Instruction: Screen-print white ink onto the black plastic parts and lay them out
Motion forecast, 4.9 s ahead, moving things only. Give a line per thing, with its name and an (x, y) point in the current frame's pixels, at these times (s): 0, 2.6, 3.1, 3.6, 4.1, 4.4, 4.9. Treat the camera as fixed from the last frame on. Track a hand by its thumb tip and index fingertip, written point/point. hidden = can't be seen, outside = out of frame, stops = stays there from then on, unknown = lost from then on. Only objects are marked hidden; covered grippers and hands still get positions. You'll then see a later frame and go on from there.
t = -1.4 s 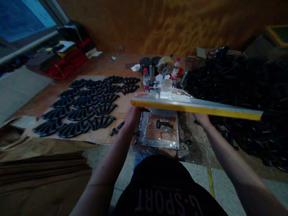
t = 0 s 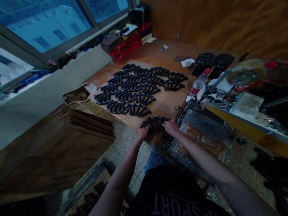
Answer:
aluminium printing screen with yellow edge: (248, 119) (248, 119) (248, 119) (238, 122) (210, 149) (200, 142) (201, 144)
small clear squeegee: (248, 104) (248, 104) (248, 104) (248, 104) (248, 104) (222, 129) (214, 146)
bunch of black plastic handles: (155, 123) hidden (174, 99) stops
black plastic handle: hidden (247, 174) (281, 176) (207, 147) hidden hidden hidden
right hand: (162, 124)/(164, 126) (275, 183)/(274, 173) (273, 173)/(269, 166) (212, 152)/(211, 147) (266, 159)/(254, 150) (222, 134)/(226, 125) (216, 156)/(210, 155)

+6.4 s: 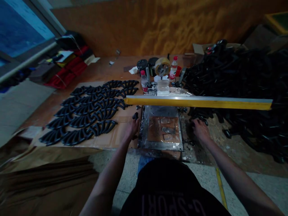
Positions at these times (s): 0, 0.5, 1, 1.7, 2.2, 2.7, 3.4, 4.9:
aluminium printing screen with yellow edge: (178, 99) (178, 100) (170, 128) (169, 126) (169, 126) (180, 97) (177, 99) (169, 125)
small clear squeegee: (163, 88) (163, 88) (163, 88) (165, 128) (160, 117) (164, 86) (164, 86) (163, 126)
black plastic handle: (194, 122) (166, 125) hidden hidden hidden (165, 126) (125, 128) (131, 130)
right hand: (193, 127)/(190, 123) (170, 125)/(164, 123) (187, 118)/(182, 117) (171, 132)/(167, 133) (163, 121)/(157, 116) (179, 115)/(180, 116) (200, 123)/(195, 122) (170, 131)/(167, 130)

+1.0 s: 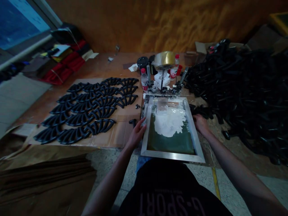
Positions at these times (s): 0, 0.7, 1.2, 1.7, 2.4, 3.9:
aluminium printing screen with yellow edge: (170, 128) (168, 126) (169, 126) (181, 97) (178, 99) (169, 125)
small clear squeegee: (162, 105) (165, 129) (161, 118) (165, 85) (165, 85) (163, 126)
black plastic handle: hidden hidden hidden (165, 126) (124, 127) (130, 129)
left hand: (146, 124)/(146, 119) (148, 128)/(147, 123) (149, 128)/(147, 122) (138, 97)/(144, 95) (130, 127)/(130, 131) (148, 129)/(147, 124)
right hand: (188, 119)/(183, 118) (172, 133)/(167, 133) (163, 121)/(157, 116) (179, 116)/(180, 116) (200, 124)/(195, 123) (170, 132)/(167, 130)

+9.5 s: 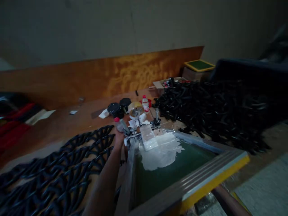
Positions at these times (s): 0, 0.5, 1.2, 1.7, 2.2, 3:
clear solvent bottle with red cap: hidden (113, 126) (156, 214) (172, 203) (171, 202) outside
small white wiping cloth: hidden hidden (184, 173) (183, 179) (185, 182) (158, 178)

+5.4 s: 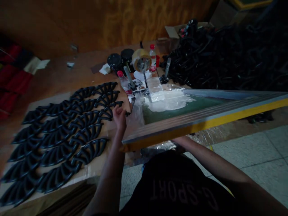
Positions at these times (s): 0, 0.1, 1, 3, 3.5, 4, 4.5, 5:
aluminium printing screen with yellow edge: (184, 108) (184, 108) (184, 108) (184, 108) (184, 108) (184, 108) (182, 116) (166, 125)
small clear squeegee: (155, 89) (155, 89) (155, 89) (155, 89) (155, 89) (155, 89) (155, 89) (157, 111)
black plastic handle: hidden hidden (159, 119) (148, 125) (182, 117) hidden hidden hidden
black plastic handle: hidden hidden hidden (190, 111) (193, 110) (172, 123) (164, 129) hidden

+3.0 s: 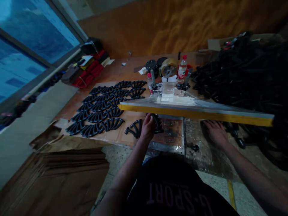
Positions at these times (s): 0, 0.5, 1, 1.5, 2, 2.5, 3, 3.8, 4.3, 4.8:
aluminium printing screen with yellow edge: (180, 106) (180, 106) (180, 106) (175, 115) (171, 128) (171, 128) (172, 127) (172, 129) (183, 104) (183, 102)
small clear squeegee: (168, 91) (168, 91) (168, 91) (168, 91) (164, 110) (165, 122) (159, 125) (159, 109) (164, 91) (164, 91)
black plastic handle: (156, 122) (195, 131) hidden hidden hidden hidden hidden hidden hidden hidden
black plastic handle: (205, 127) (208, 127) (177, 128) (166, 130) hidden hidden hidden hidden (167, 128) (125, 137)
left hand: (154, 116)/(154, 115) (195, 125)/(193, 120) (150, 116)/(148, 113) (136, 109)/(146, 109) (151, 130)/(151, 124) (151, 130)/(152, 125) (151, 130)/(152, 125) (149, 128)/(149, 122) (143, 108)/(149, 106) (131, 133)/(136, 135)
right hand: (210, 131)/(205, 124) (213, 133)/(211, 124) (183, 134)/(177, 127) (176, 133)/(170, 128) (169, 114)/(167, 105) (169, 122)/(169, 120) (169, 129)/(165, 129) (166, 110)/(165, 101) (174, 128)/(176, 127) (194, 122)/(193, 122)

